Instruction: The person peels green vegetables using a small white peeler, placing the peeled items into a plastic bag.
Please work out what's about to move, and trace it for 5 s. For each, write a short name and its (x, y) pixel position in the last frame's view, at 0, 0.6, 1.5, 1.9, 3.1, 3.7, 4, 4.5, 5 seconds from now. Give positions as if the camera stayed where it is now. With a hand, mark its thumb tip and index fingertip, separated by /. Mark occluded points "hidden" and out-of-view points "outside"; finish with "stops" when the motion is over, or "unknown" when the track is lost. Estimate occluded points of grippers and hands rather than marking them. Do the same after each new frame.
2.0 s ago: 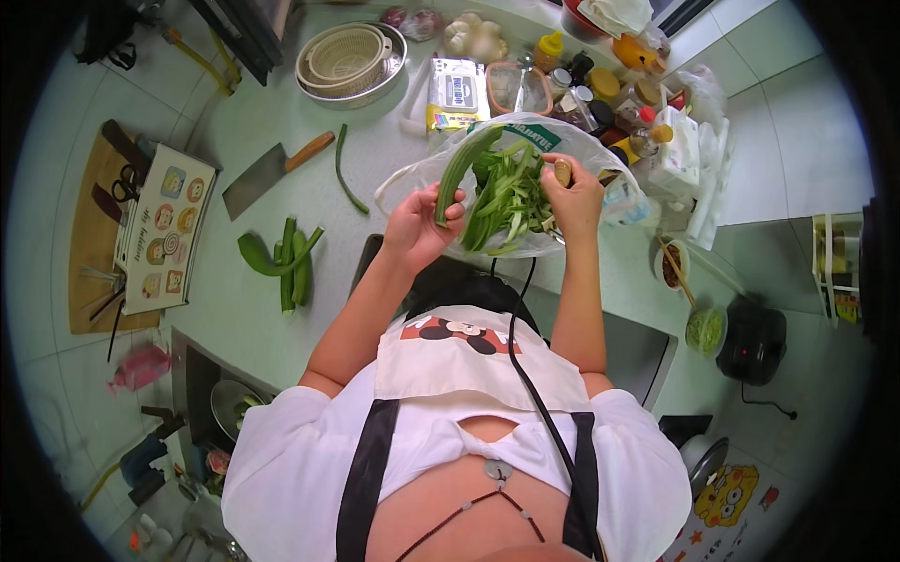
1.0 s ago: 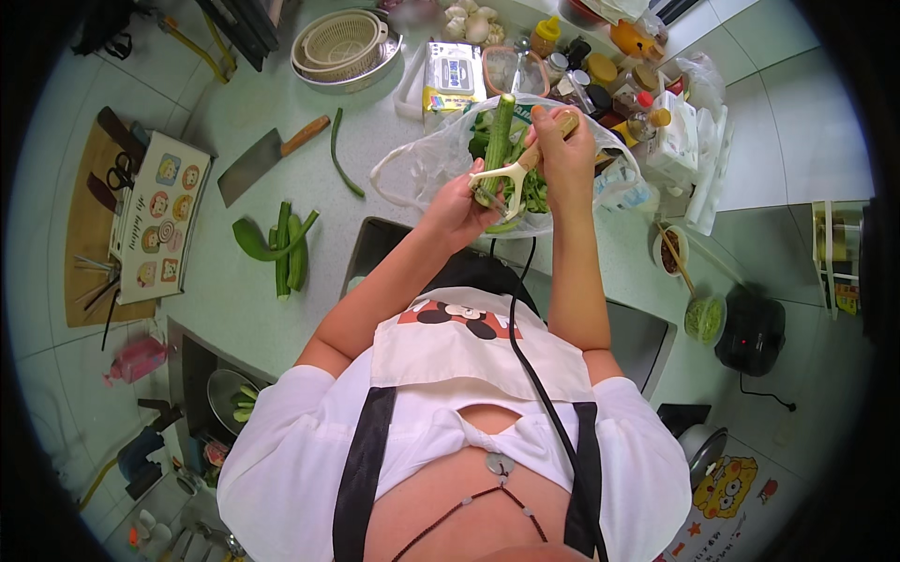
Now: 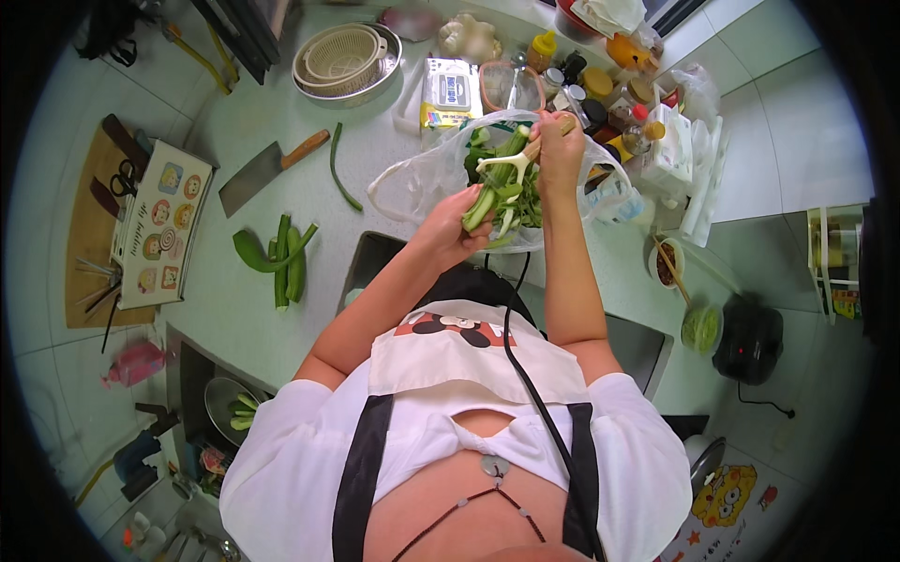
green vegetable stalk: (492, 183) (480, 176) (475, 184) (481, 180) (498, 175) (482, 190) (474, 186) (488, 180) (477, 186)
white peeler with wooden handle: (527, 155) (529, 161) (535, 139) (530, 148) (528, 165) (534, 140) (543, 134) (520, 163) (542, 139)
left hand: (478, 185)/(484, 200) (464, 181)/(474, 193) (463, 183)/(476, 187) (471, 183)/(490, 186) (488, 183)/(499, 184) (471, 200)/(483, 199) (462, 195)/(474, 198) (481, 183)/(492, 186) (465, 188)/(478, 199)
right hand: (545, 113)/(547, 118) (551, 119)/(555, 128) (562, 104)/(560, 113) (557, 112)/(554, 120) (548, 124)/(546, 127) (553, 106)/(556, 109) (568, 106)/(571, 110) (542, 120)/(539, 124) (568, 108)/(572, 114)

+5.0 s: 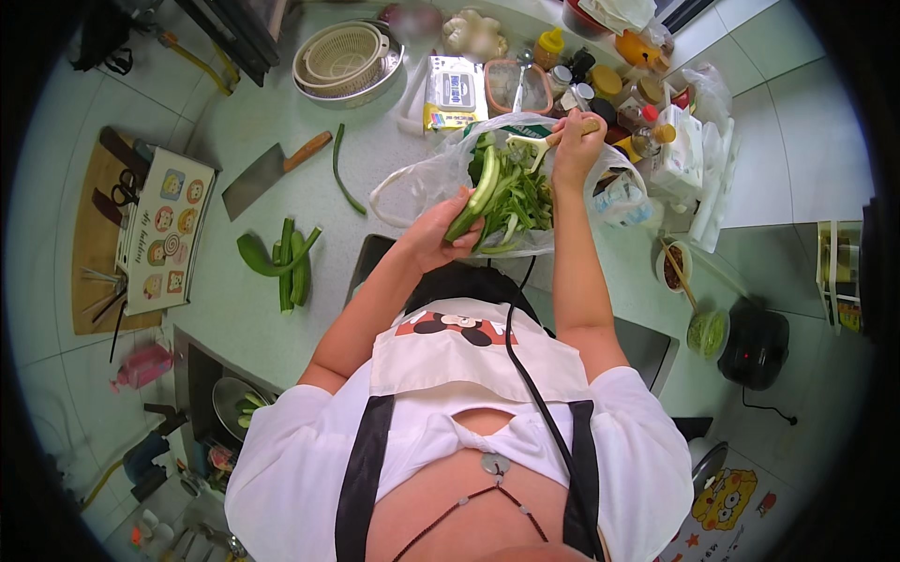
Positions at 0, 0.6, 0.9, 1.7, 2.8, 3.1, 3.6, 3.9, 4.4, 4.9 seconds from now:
green vegetable stalk: (481, 192) (484, 208) (485, 209) (483, 205) (485, 201) (473, 204) (483, 204) (468, 208) (480, 205) (457, 202)
white peeler with wooden handle: (548, 142) (525, 165) (545, 151) (550, 146) (532, 164) (547, 156) (528, 163) (554, 152) (525, 167) (551, 152)
left hand: (468, 195)/(482, 205) (475, 215)/(496, 207) (467, 223)/(490, 205) (463, 221)/(483, 202) (482, 196)/(500, 188) (459, 210)/(480, 197) (473, 211)/(483, 197) (457, 212)/(473, 202) (475, 182)/(491, 187) (446, 194)/(464, 192)
right hand: (576, 111)/(579, 116) (539, 119)/(540, 122) (564, 115)/(564, 118) (568, 116)/(572, 121) (557, 126)/(553, 132) (569, 124)/(570, 131) (552, 120)/(551, 126) (577, 120)/(581, 128) (549, 126)/(549, 130) (575, 121)/(578, 127)

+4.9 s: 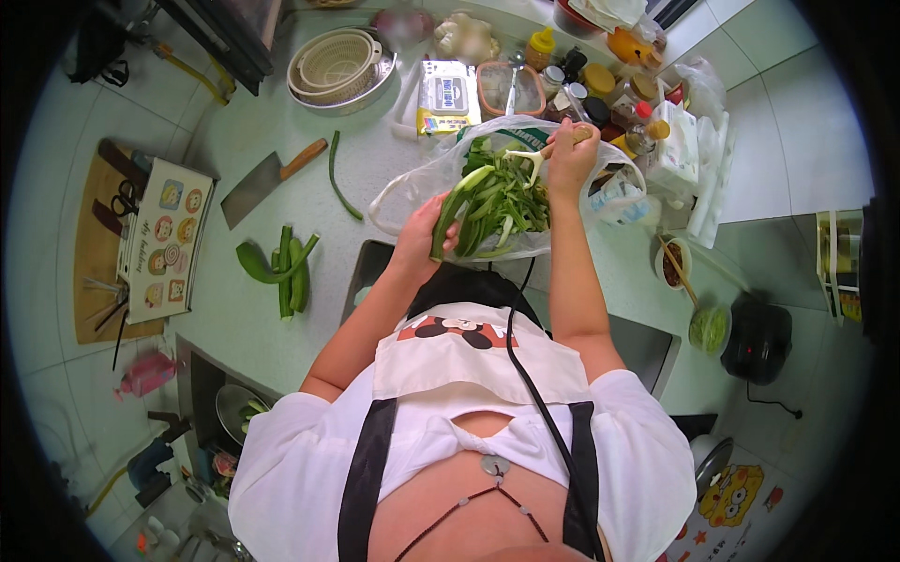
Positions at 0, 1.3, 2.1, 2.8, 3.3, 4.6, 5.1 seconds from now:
green vegetable stalk: (451, 205) (469, 206) (468, 203) (473, 215) (481, 201) (487, 186) (478, 210)
white peeler with wooden handle: (544, 152) (524, 163) (538, 154) (551, 147) (548, 159) (563, 159) (538, 166)
left hand: (440, 197)/(458, 194) (462, 194)/(475, 188) (457, 192)/(470, 195) (469, 204)/(483, 201) (474, 195)/(494, 190) (485, 205)/(487, 175) (486, 206)/(492, 190)
right hand: (567, 120)/(571, 126) (545, 123)/(549, 129) (559, 117)/(563, 123) (573, 114)/(576, 120) (574, 122)/(575, 128) (584, 138)/(594, 141) (565, 129)/(569, 135)

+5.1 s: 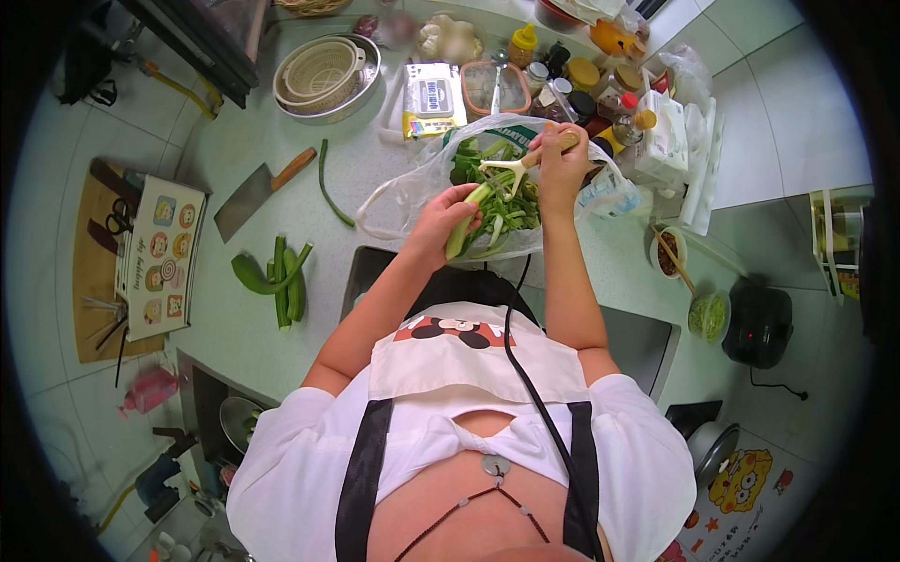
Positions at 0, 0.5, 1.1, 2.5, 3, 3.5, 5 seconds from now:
right hand: (551, 125)/(555, 130) (560, 122)/(561, 128) (526, 119)/(529, 123) (551, 119)/(554, 125) (550, 119)/(553, 123) (535, 125)/(536, 129) (533, 132)/(537, 136)

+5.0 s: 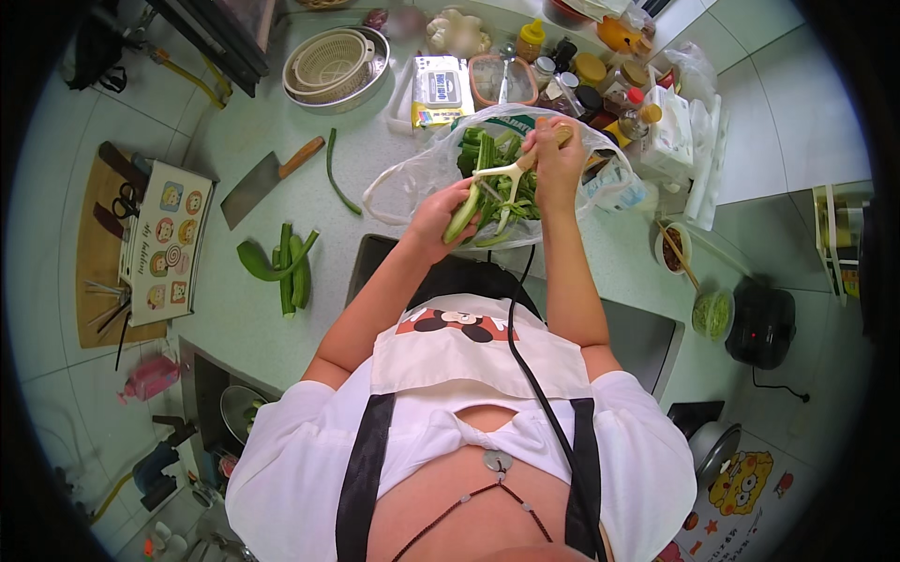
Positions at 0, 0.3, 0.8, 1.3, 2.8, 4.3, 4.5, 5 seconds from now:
white peeler with wooden handle: (522, 164) (521, 158) (547, 133) (507, 158) (536, 157) (542, 126) (547, 123) (514, 155)
right hand: (540, 121)/(544, 126) (541, 115)/(544, 121) (571, 101)/(577, 106) (519, 116)/(526, 120) (542, 119)/(550, 123) (568, 91)/(568, 96) (571, 90)/(572, 96) (526, 109)/(530, 112)

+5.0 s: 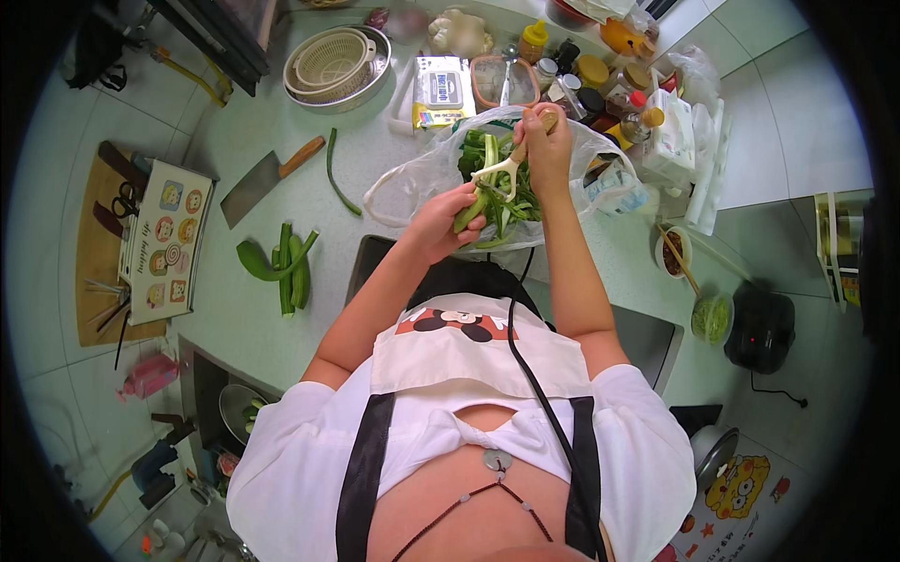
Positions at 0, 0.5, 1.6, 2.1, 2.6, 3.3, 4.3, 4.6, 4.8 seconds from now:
green vegetable stalk: (485, 183) (480, 184) (478, 188) (479, 194) (467, 198) (466, 196) (435, 193) (439, 183) (447, 191)
white peeler with wooden handle: (516, 157) (533, 137) (531, 137) (527, 142) (528, 155) (542, 143) (516, 173) (550, 151) (552, 158)
left hand: (476, 197)/(491, 189) (471, 202)/(490, 186) (468, 205)/(471, 186) (468, 206)/(481, 193) (471, 227)/(484, 197) (473, 219)/(484, 193) (437, 208)/(440, 200) (439, 194)/(449, 189) (447, 202)/(459, 194)
right hand: (529, 111)/(532, 114) (554, 104)/(558, 108) (550, 99)/(555, 102) (544, 103)/(548, 107) (546, 112)/(549, 118) (570, 108)/(570, 112) (529, 152)/(536, 152) (581, 135)/(580, 134) (582, 145)/(579, 146)

